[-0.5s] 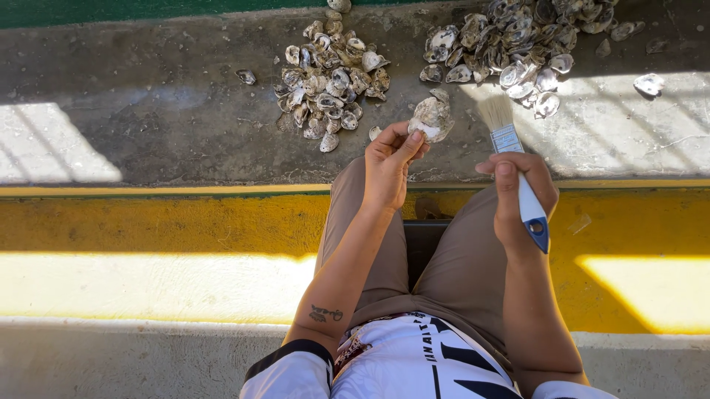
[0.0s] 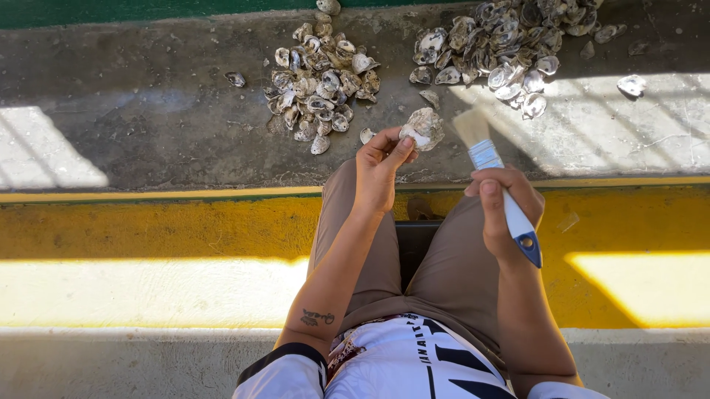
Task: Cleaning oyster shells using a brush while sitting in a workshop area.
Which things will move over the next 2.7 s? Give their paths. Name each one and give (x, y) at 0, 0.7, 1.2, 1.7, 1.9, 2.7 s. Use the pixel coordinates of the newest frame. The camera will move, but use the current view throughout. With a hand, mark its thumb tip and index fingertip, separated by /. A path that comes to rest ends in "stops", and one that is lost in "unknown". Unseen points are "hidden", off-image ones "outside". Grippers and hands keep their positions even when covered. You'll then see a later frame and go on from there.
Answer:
oyster shell: (423, 129) (432, 131) (430, 140) (426, 137) (428, 136) (448, 152)
paintbrush with white and blue handle: (496, 183) (481, 181) (479, 180) (484, 182) (473, 201) (504, 149)
left hand: (410, 140)/(414, 136) (420, 146)/(422, 139) (420, 148)/(420, 142) (415, 148)/(416, 142) (417, 146)/(416, 140) (434, 168)/(433, 134)
right hand: (487, 179)/(479, 176) (472, 177)/(463, 177) (465, 177)/(460, 173) (476, 172)/(468, 175) (464, 196)/(454, 191) (467, 155)/(495, 137)

